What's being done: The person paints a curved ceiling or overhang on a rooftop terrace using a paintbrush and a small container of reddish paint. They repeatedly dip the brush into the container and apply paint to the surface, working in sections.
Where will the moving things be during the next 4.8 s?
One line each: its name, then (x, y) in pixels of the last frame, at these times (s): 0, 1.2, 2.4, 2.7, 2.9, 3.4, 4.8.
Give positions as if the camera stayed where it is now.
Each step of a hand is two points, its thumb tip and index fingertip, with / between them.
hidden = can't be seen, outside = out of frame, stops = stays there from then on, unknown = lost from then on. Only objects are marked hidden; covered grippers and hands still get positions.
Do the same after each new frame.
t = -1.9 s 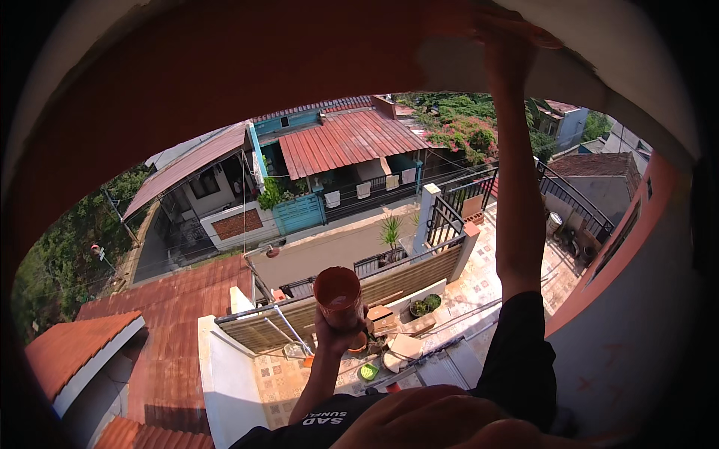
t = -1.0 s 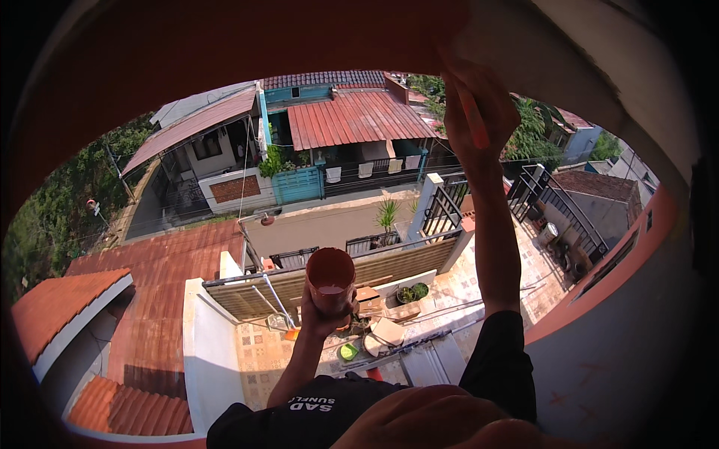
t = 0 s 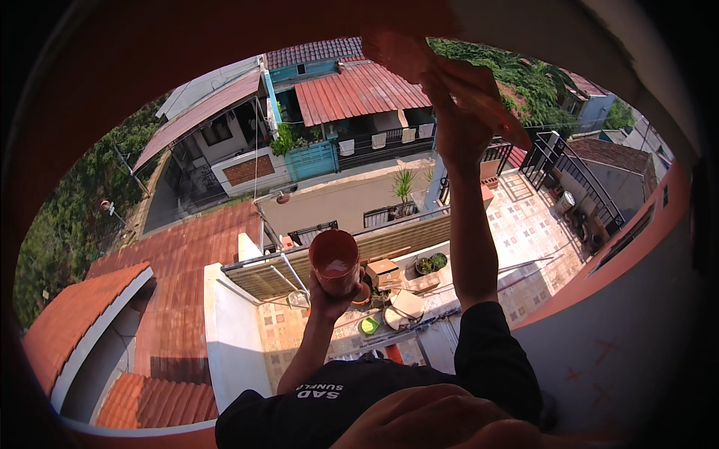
small reddish paint container: (335, 262) (339, 261) (354, 267) (360, 268) (361, 269) (360, 269) (352, 268)
wide paint-covered paintbrush: (440, 76) (463, 92) (531, 32) (534, 36) (534, 34) (533, 34) (549, 46)
left hand: (336, 270)/(344, 256) (332, 266)/(347, 255) (331, 272)/(357, 256) stops
right hand: (420, 79)/(434, 64) (450, 83)/(458, 73) (530, 36)/(527, 26) (526, 44)/(523, 32) (530, 40)/(524, 31) (532, 38)/(529, 28) (557, 52)/(560, 41)

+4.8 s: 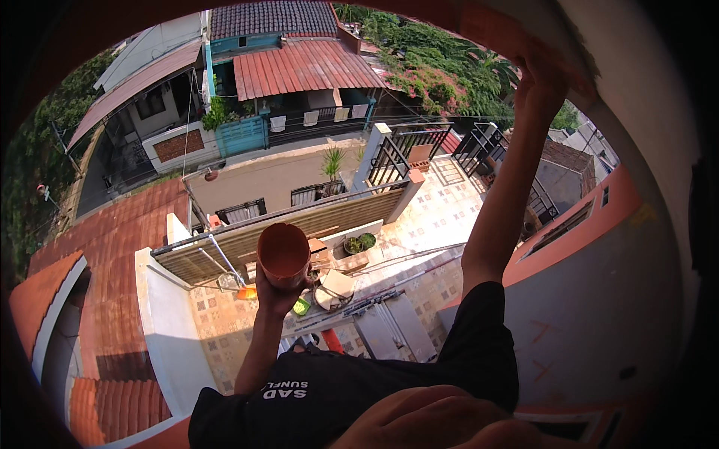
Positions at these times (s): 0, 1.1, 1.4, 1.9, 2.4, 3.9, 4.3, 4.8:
small reddish paint container: (284, 255) (280, 261) (282, 260) (284, 262) (286, 264) (287, 263) (273, 261) (255, 262)
wide paint-covered paintbrush: (522, 47) (514, 31) (520, 31) (513, 36) (518, 36) (548, 41) (421, 89) (498, 99)
left hand: (259, 254)/(288, 241) (258, 265)/(283, 248) (297, 273)/(292, 251) (291, 277)/(290, 254) (304, 280)/(292, 253) (287, 272)/(291, 253) (291, 273)/(288, 252) (251, 263)/(267, 250)
right hand: (529, 54)/(534, 45) (519, 32)/(519, 22) (526, 40)/(520, 27) (518, 41)/(517, 29) (520, 36)/(517, 32) (533, 39)/(537, 31) (410, 81)/(420, 72) (480, 79)/(492, 78)

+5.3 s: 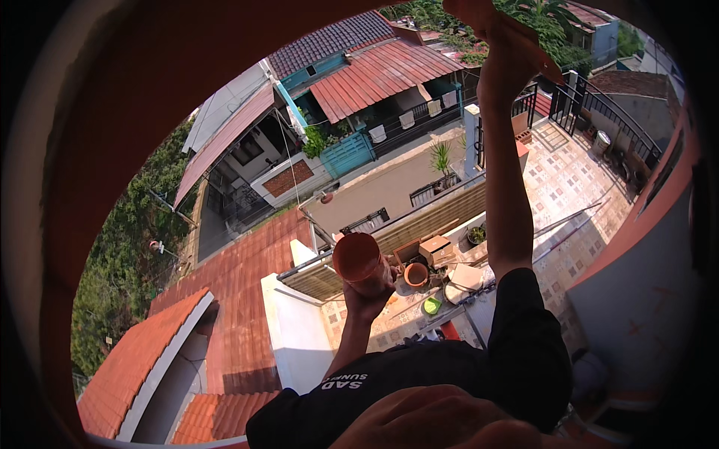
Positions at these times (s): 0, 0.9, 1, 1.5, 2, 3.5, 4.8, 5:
small reddish paint container: (361, 263) (382, 273) (383, 275) (396, 282) (414, 272) (422, 276) (426, 272) (427, 272)
wide paint-covered paintbrush: (500, 29) (454, 187) (460, 204) (483, 260) (484, 261) (434, 249) (432, 249) (431, 259)
left hand: (349, 266)/(375, 254) (404, 285)/(396, 266) (401, 287)/(396, 267) (373, 285)/(400, 267) (382, 269)/(410, 259) (390, 271)/(420, 260) stops
right hand: (484, 19)/(490, 16) (472, 187)/(470, 180) (476, 206)/(473, 201) (491, 260)/(493, 256) (496, 259)/(497, 257) (426, 247)/(432, 246) (419, 257)/(422, 250) (428, 267)/(423, 258)

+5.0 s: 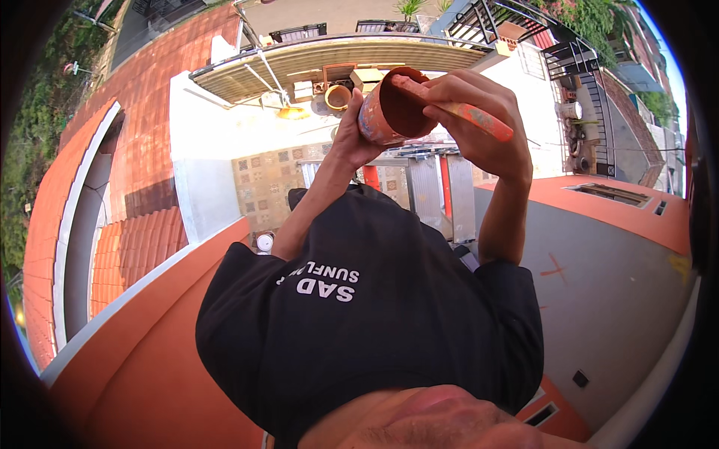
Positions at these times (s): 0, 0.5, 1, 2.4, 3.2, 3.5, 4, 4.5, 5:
small reddish paint container: (395, 107) (395, 94) (388, 98) (378, 98) (357, 86) (345, 79) (301, 59) (266, 43) (255, 55)
wide paint-covered paintbrush: (444, 103) (442, 98) (458, 106) (452, 94) (422, 87) (428, 63) outside hidden hidden
left hand: (348, 88)/(397, 86) (351, 79)/(393, 79) (346, 86)/(383, 85) (341, 87)/(374, 85) (334, 84)/(360, 72) (333, 86)/(349, 67) (322, 79)/(324, 55) (254, 52)/(293, 32) (241, 61)/(278, 42)
right hand: (433, 111)/(435, 97) (428, 94)/(437, 91) (445, 101)/(450, 97) (480, 91)/(477, 89) (438, 90)/(432, 86) (458, 70)/(448, 62) outside unknown

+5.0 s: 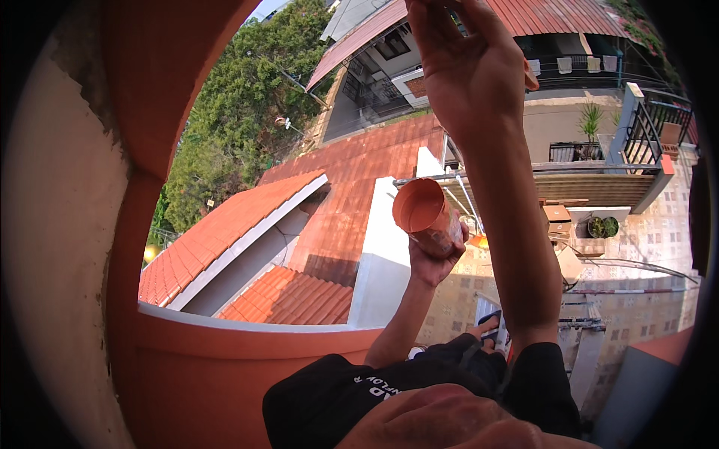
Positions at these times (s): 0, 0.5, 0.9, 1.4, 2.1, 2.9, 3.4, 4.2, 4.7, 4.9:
small reddish paint container: (427, 217) (417, 219) (416, 219) (405, 216) (419, 214) (425, 212) (438, 210) (498, 213) (522, 215) (529, 217)
wide paint-covered paintbrush: (494, 39) (502, 60) outside outside outside hidden (617, 18) (636, 58) outside outside
left hand: (415, 220)/(447, 208) (403, 226)/(435, 213) (404, 225)/(434, 212) (399, 226)/(424, 213) (408, 217)/(442, 208) (412, 215)/(448, 207) (425, 213)/(457, 204) (473, 211)/(505, 204) (493, 209)/(521, 207) (496, 210)/(527, 209)

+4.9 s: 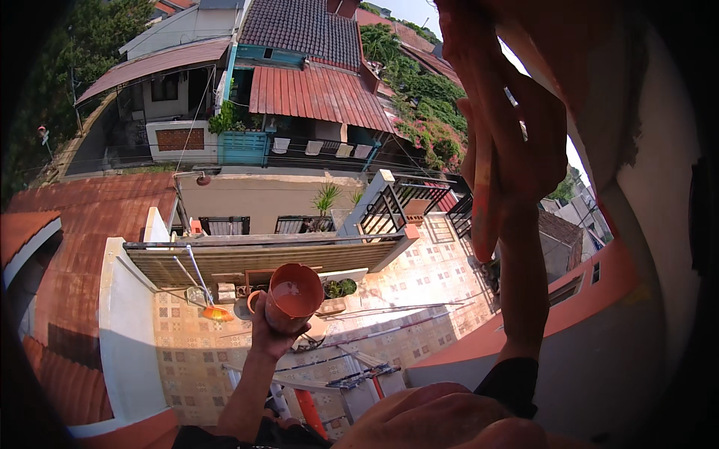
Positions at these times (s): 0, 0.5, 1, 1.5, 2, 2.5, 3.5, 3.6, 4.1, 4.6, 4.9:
small reddish paint container: (293, 296) (286, 302) (256, 300) (234, 300) (227, 297) (214, 292) (216, 293) stops
wide paint-covered paintbrush: (477, 95) (456, 77) (474, 127) (370, 53) (429, 58) (430, 46) (431, 93) (464, 100) (507, 142) (514, 155) (508, 141)
left hand: (257, 292)/(288, 288) (250, 298)/(281, 292) (230, 299)/(254, 288) (230, 311)/(244, 293) (211, 307)/(234, 289) (204, 300)/(224, 287) (203, 296)/(230, 288) (202, 296)/(231, 288) (198, 300)/(232, 291) stops
right hand: (467, 108)/(487, 70) (434, 88)/(449, 56) (476, 142)/(478, 126) (403, 68)/(376, 45) (451, 83)/(431, 54) (431, 95)/(425, 71) (446, 111)/(435, 90) (476, 120)/(467, 101) (519, 146)/(513, 131) (524, 155)/(523, 145) (518, 138)/(517, 127)

